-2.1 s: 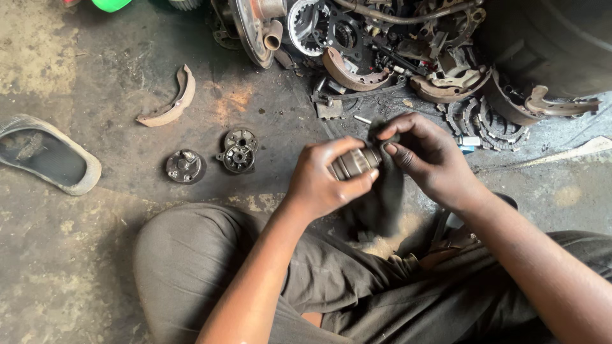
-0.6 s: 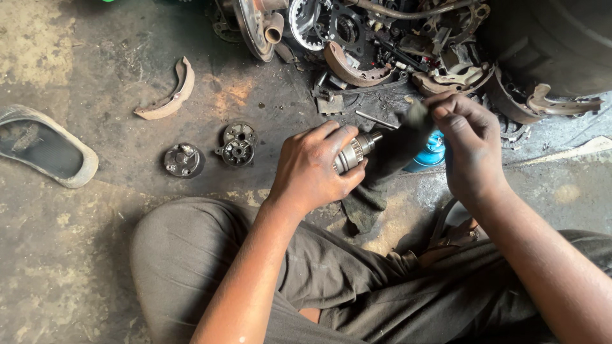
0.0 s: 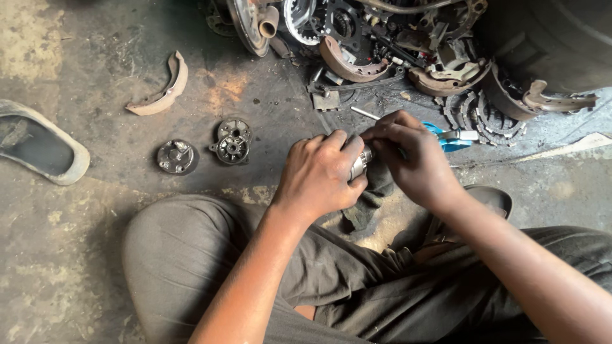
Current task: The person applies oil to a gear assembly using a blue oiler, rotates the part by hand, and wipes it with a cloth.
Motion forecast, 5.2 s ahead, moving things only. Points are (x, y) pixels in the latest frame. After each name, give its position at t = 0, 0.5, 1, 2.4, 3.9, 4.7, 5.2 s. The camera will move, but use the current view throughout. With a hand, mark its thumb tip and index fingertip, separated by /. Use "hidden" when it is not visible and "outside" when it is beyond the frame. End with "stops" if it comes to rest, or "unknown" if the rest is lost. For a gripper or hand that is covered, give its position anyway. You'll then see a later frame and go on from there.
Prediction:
metal starter gear assembly: (359, 164) (351, 150) (347, 151) (367, 143) (346, 152) (311, 132) (293, 132)
dark cloth rag: (371, 196) (359, 200) (360, 189) (370, 187) (367, 191) (343, 207) (337, 212)
blue oil can: (435, 140) (435, 140) (435, 140) (435, 140) (435, 140) (435, 140) (415, 150)
left hand: (360, 178)/(357, 147) (355, 174)/(345, 123) (369, 156)/(371, 142) (367, 160)/(360, 129) (367, 164)/(350, 148) (284, 117)/(299, 104) (269, 118)/(285, 104)
right hand: (374, 146)/(364, 136) (375, 154)/(363, 131) (382, 155)/(393, 155) (391, 152)/(379, 150) (386, 141)/(377, 139) (373, 202)/(352, 180) (453, 124)/(450, 124)

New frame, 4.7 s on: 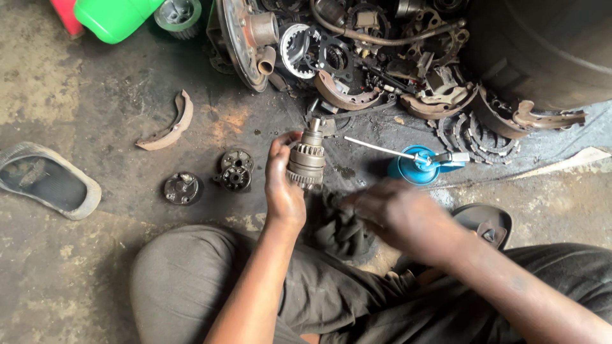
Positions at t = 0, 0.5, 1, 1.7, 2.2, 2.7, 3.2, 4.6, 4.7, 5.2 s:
metal starter gear assembly: (308, 161) (291, 162) (280, 160) stops
blue oil can: (416, 166) (412, 169) (409, 178) (421, 166) (412, 173) (409, 175) (409, 175) (406, 175) (407, 176) (407, 169)
left hand: (282, 149)/(296, 135) (269, 150)/(283, 137) (257, 148)/(271, 137) (256, 144)/(277, 139) (255, 145)/(273, 139) (256, 143)/(273, 143) (255, 144)/(274, 143) (261, 147)/(291, 148) stops
right hand: (371, 224)/(349, 204) (446, 144)/(444, 143) (441, 137)/(438, 140) (477, 118)/(469, 149) (461, 127)/(460, 156) (458, 128)/(456, 155) (459, 124)/(457, 156) (453, 128)/(446, 149) (453, 124)/(450, 150) (459, 121)/(452, 137)

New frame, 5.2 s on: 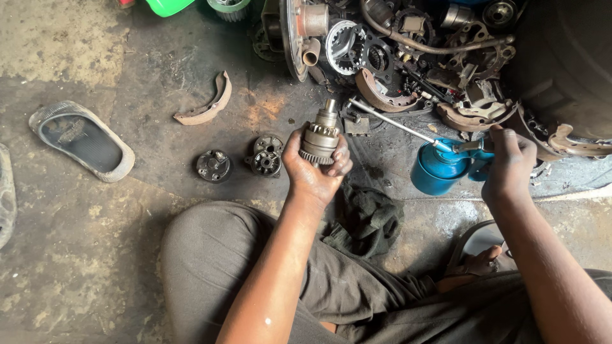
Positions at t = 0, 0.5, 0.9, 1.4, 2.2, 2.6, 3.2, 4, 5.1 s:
metal starter gear assembly: (320, 140) (339, 144) (359, 154) (373, 161) (387, 154) (387, 154) (382, 145) (380, 139) (355, 127)
blue oil can: (441, 167) (423, 169) (432, 167) (460, 155) stops
left hand: (303, 125)/(334, 130) (322, 123)/(354, 138) (346, 129)/(357, 144) (345, 116)/(387, 158) (378, 127)/(388, 148) (382, 136)/(380, 149) (383, 147)/(375, 143) (386, 146)/(372, 132) (351, 128)/(348, 123)
right hand: (499, 128)/(489, 142) (464, 139)/(456, 150) (465, 143)/(468, 152) (409, 158)/(399, 143) (421, 143)/(419, 155) (423, 147)/(422, 154) (434, 169)/(407, 153) (448, 151)/(421, 145) (379, 221)/(368, 214)

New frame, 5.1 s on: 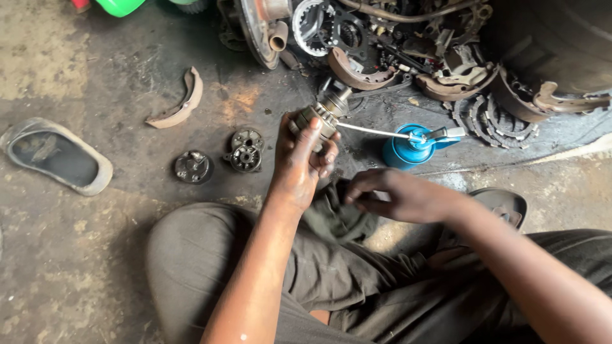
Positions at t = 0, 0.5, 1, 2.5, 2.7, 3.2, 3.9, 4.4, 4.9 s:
metal starter gear assembly: (319, 118) (306, 118) (310, 117) (328, 121) (328, 129) (347, 135) (351, 142) stops
dark cloth rag: (340, 212) (340, 221) (340, 212) (353, 176) (368, 175) (379, 174) (380, 171) (380, 171) (388, 168)
left hand: (313, 120)/(313, 114) (307, 119)/(302, 114) (312, 120)/(305, 113) (330, 123)/(322, 117) (336, 133)/(327, 124) (359, 142)/(344, 126) (372, 155)/(351, 131) stops
right hand: (356, 211)/(346, 205) (366, 191)/(370, 184) (375, 216)/(370, 202) (382, 172)/(364, 148) (395, 144)/(400, 139) (399, 143)/(391, 130) (401, 150)/(388, 132) (399, 149)/(386, 129) (405, 134)/(412, 127)

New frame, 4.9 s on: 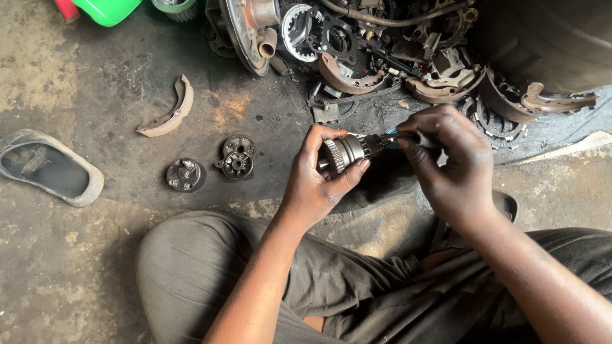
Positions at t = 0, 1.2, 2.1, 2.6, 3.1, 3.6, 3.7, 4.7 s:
metal starter gear assembly: (348, 151) (339, 152) (336, 148) (332, 143) (343, 143) (342, 151) (338, 150) (345, 151)
dark cloth rag: (384, 179) (369, 177) (368, 177) (361, 177) (375, 172) (364, 179) (367, 177) (397, 146)
left hand: (368, 166)/(345, 141) (360, 163)/(340, 140) (351, 155)/(333, 135) (351, 143)/(337, 139) (325, 134)/(333, 139) (340, 141)/(335, 148) (343, 143)/(335, 150) (366, 163)/(351, 141)
right hand: (401, 144)/(409, 137) (385, 162)/(369, 149) (392, 148)/(382, 142) (377, 152)/(364, 127) (395, 140)/(391, 135) (376, 163)/(365, 149) (386, 162)/(367, 144) (466, 102)/(467, 107)

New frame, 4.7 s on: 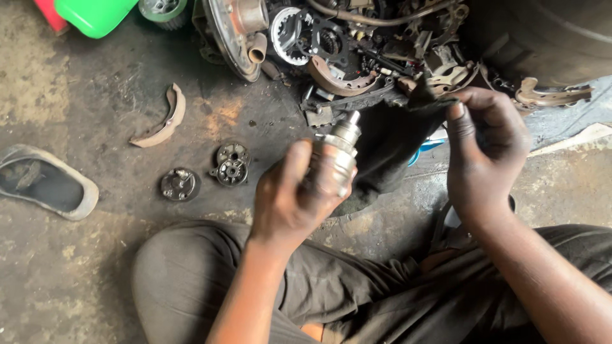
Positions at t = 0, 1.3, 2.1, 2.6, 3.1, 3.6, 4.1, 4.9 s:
metal starter gear assembly: (334, 156) (252, 154) (282, 156) (322, 160) (329, 170) (365, 189) (347, 178) (343, 179)
dark cloth rag: (387, 148) (365, 182) (369, 206) (365, 177) (356, 190) (387, 181) (402, 190) (366, 208)
left hand: (356, 166)/(338, 146) (268, 161)/(243, 156) (279, 162)/(268, 151) (326, 163)/(316, 147) (339, 171)/(331, 160) (389, 201)/(363, 168) (363, 199)/(349, 162) (347, 199)/(351, 164)
right hand: (452, 104)/(453, 109) (407, 149)/(403, 143) (424, 167)/(425, 160) (411, 150)/(411, 143) (357, 178)/(345, 144) (393, 149)/(379, 128) (427, 99)/(427, 107) (370, 177)/(351, 148)

